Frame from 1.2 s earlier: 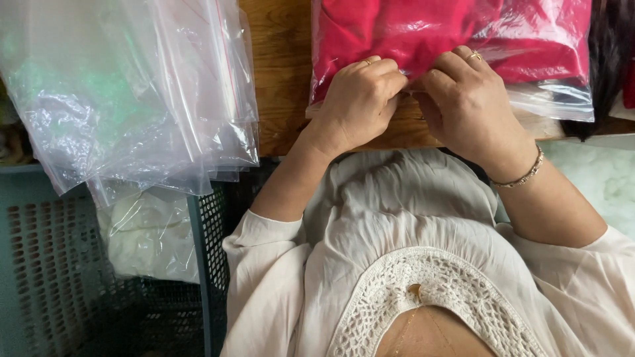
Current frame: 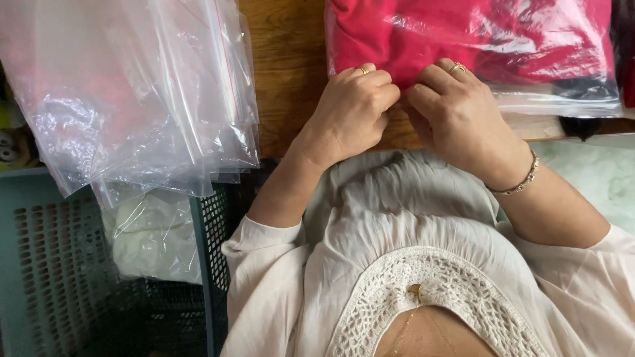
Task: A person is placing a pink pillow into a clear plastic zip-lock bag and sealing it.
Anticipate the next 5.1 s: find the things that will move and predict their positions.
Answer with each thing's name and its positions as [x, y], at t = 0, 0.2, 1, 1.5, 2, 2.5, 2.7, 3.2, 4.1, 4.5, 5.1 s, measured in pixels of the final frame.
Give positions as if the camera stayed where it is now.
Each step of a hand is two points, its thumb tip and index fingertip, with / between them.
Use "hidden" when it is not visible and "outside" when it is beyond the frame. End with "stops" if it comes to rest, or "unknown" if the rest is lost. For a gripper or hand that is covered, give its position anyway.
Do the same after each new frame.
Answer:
clear zip-lock bag with pink pillow: [469, 38] [474, 39] [491, 36] [493, 35] [497, 37] [493, 36] [495, 40] [472, 35] [435, 48] [424, 49] [443, 45]
left hand: [374, 102]/[372, 111] [381, 108]/[370, 115] [383, 106]/[367, 114] [386, 107]/[378, 112] [390, 106]/[380, 109] [372, 86]/[365, 93] [376, 89]/[370, 95] [345, 66]/[341, 70] [444, 119]/[448, 103] [433, 111]/[432, 130] [378, 102]/[371, 119]
right hand: [411, 103]/[421, 108] [418, 97]/[420, 101] [416, 96]/[414, 102] [400, 97]/[401, 103] [400, 98]/[397, 103] [420, 94]/[445, 104] [442, 98]/[471, 114] [487, 104]/[512, 119] [491, 101]/[498, 117] [466, 114]/[473, 125] [504, 105]/[512, 111]

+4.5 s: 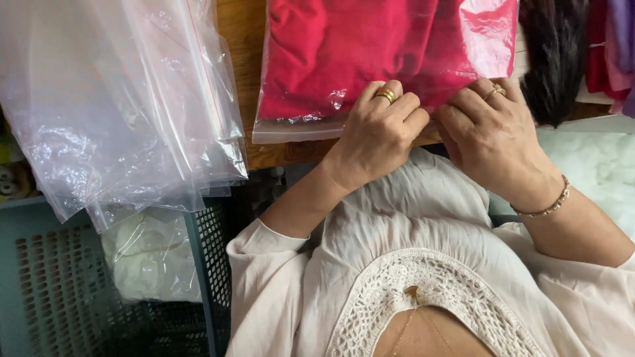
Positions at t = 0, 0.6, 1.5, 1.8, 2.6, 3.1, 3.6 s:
clear zip-lock bag with pink pillow: [389, 52] [407, 47] [421, 43] [414, 64] [408, 63] [407, 55] [413, 53]
left hand: [403, 109]/[405, 127] [352, 105]/[347, 121] [316, 110]/[316, 114] [323, 155]/[317, 152] [409, 15]/outside [411, 7]/outside [412, 1]/outside
right hand: [436, 109]/[445, 119] [473, 99]/[480, 103] [562, 80]/[560, 83] [520, 147]/[527, 139] unknown

